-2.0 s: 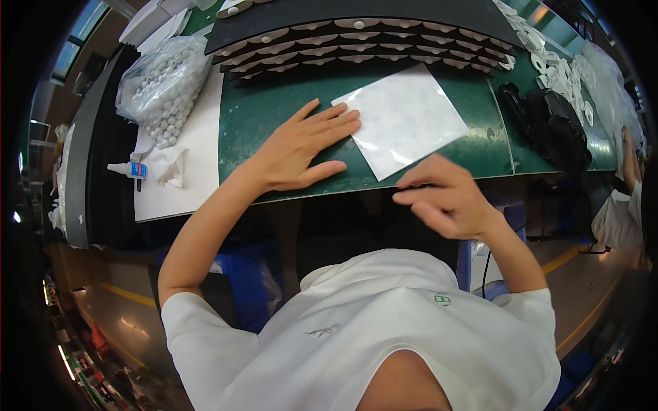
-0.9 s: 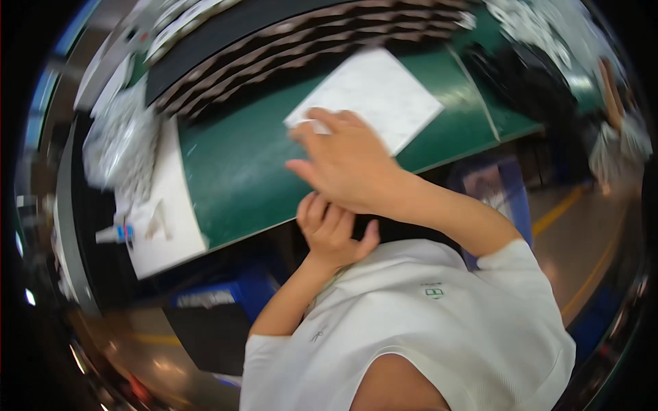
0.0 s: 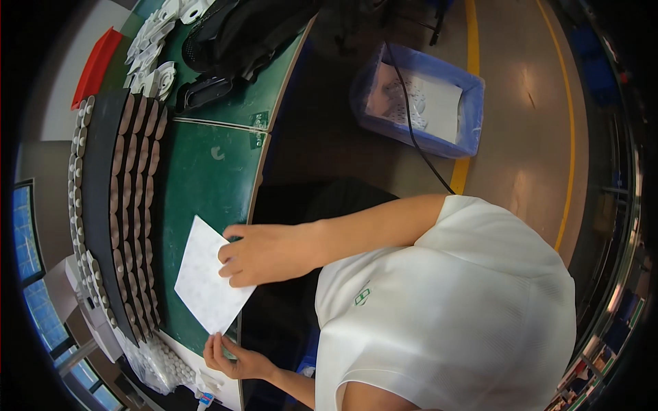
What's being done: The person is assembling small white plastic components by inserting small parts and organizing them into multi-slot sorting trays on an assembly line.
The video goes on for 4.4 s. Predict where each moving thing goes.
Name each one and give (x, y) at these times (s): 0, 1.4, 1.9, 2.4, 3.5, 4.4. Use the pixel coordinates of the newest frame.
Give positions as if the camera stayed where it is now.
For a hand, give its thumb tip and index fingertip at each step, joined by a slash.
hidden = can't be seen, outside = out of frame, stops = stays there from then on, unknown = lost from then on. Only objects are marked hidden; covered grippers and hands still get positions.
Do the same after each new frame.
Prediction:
white adhesive sheet with round stickers: (211, 275) (223, 209) (228, 200) (237, 205) (241, 200) (208, 173)
white adhesive sheet with blue 3M print: hidden (228, 327) (227, 314) (226, 312) (223, 314) (223, 336)
left hand: (222, 338)/(216, 334) (203, 340)/(185, 335) (198, 298)/(185, 290) (202, 301)/(184, 286) unknown
right hand: (252, 284)/(247, 275) (159, 220)/(157, 211) (168, 204)/(172, 200) (199, 204)/(199, 197) (230, 194)/(222, 180) (231, 183)/(219, 196)

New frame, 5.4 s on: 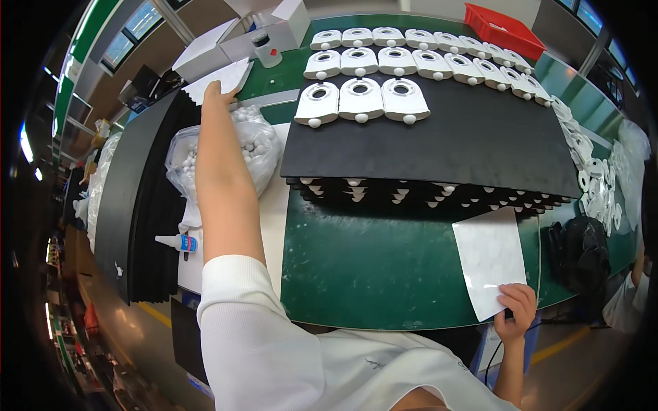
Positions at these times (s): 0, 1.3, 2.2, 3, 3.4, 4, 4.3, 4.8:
white adhesive sheet with round stickers: (490, 261) (450, 293) (438, 304) (441, 307) (435, 317) (440, 325) (432, 322) (432, 322)
left hand: (218, 76)/(220, 83) (436, 339)/(437, 332) (417, 346)/(431, 343) (420, 345)/(435, 340) (417, 350)/(434, 346) (415, 353)/(430, 352) (411, 353)/(427, 351) (403, 350)/(417, 346)
right hand: (505, 304)/(505, 298) (450, 353)/(456, 336) (490, 328)/(495, 330) (447, 348)/(449, 349) (475, 315)/(476, 317) (420, 322)/(424, 321) (442, 316)/(445, 316) (473, 292)/(476, 287)

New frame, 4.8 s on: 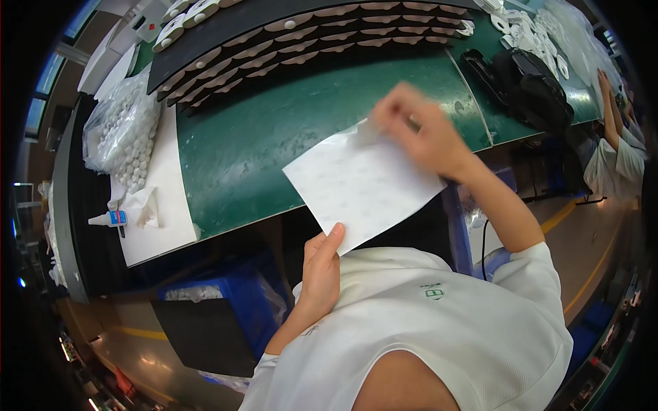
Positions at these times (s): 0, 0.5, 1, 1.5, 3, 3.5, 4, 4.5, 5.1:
white adhesive sheet with round stickers: (362, 183) (363, 174) (348, 168) (344, 167) (316, 158) (316, 158) (321, 153) (320, 142) (319, 147)
clump of translucent round stickers: (368, 129) (428, 57) (433, 105) hidden (382, 221) (429, 230) hidden hidden hidden
left hand: (337, 224)/(358, 221) (335, 225)/(358, 222) (330, 219)/(356, 216) (331, 217)/(359, 214) (379, 228)/(380, 223) (408, 242)/(398, 214) (374, 198)/(340, 149) (362, 198)/(340, 134) (361, 195)/(340, 133)
right hand: (386, 122)/(388, 117) (441, 67)/(435, 64) (465, 124)/(461, 118) (435, 155)/(433, 147) (395, 235)/(385, 224) (444, 230)/(437, 209) (558, 212)/(563, 201) (378, 128)/(376, 110) (384, 134)/(386, 113)

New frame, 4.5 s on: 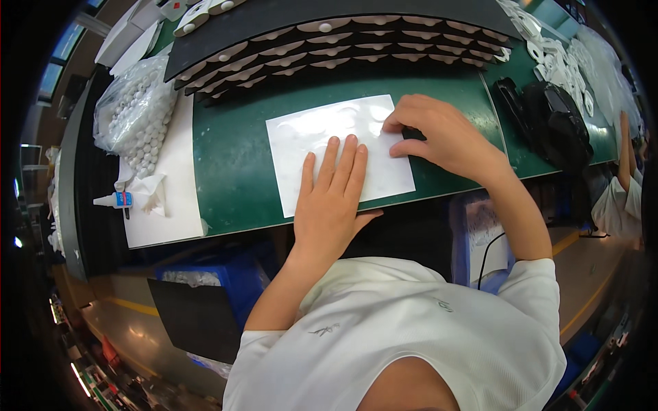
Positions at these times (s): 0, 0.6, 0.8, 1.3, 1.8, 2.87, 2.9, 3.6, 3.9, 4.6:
translucent round sticker: hidden (400, 155) (313, 122) (242, 155) (239, 134) (388, 80) (389, 81) (424, 128) (410, 136) (402, 138)
translucent round sticker: hidden hidden hidden hidden hidden hidden hidden (377, 217) (380, 203) (386, 176)
left hand: (374, 214)/(362, 149) (374, 211)/(362, 148) (373, 209)/(362, 148) (374, 208)/(363, 152) (382, 209)/(359, 151) (286, 185)/(281, 171) (282, 182)/(276, 168) (372, 238)/(371, 219) (383, 221)/(388, 193) (379, 228)/(387, 179)
right hand: (402, 148)/(402, 129) (408, 161)/(414, 141) (350, 144)/(328, 89) (299, 159)/(243, 155) (300, 156)/(241, 133) (387, 179)/(389, 99) (388, 179)/(390, 98) (438, 131)/(450, 94) (424, 131)/(430, 96) (414, 132)/(420, 106)

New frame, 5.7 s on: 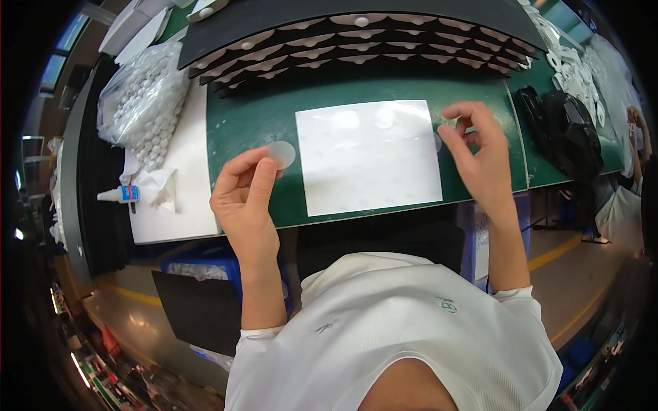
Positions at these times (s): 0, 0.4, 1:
translucent round sticker: (444, 123) (415, 125) (412, 129)
translucent round sticker: (281, 155) (310, 162) (306, 157)
left hand: (272, 162)/(266, 146) (300, 160)/(275, 137) (295, 154)/(276, 132)
right hand: (444, 134)/(447, 116) (418, 138)/(418, 122) (414, 140)/(416, 126)

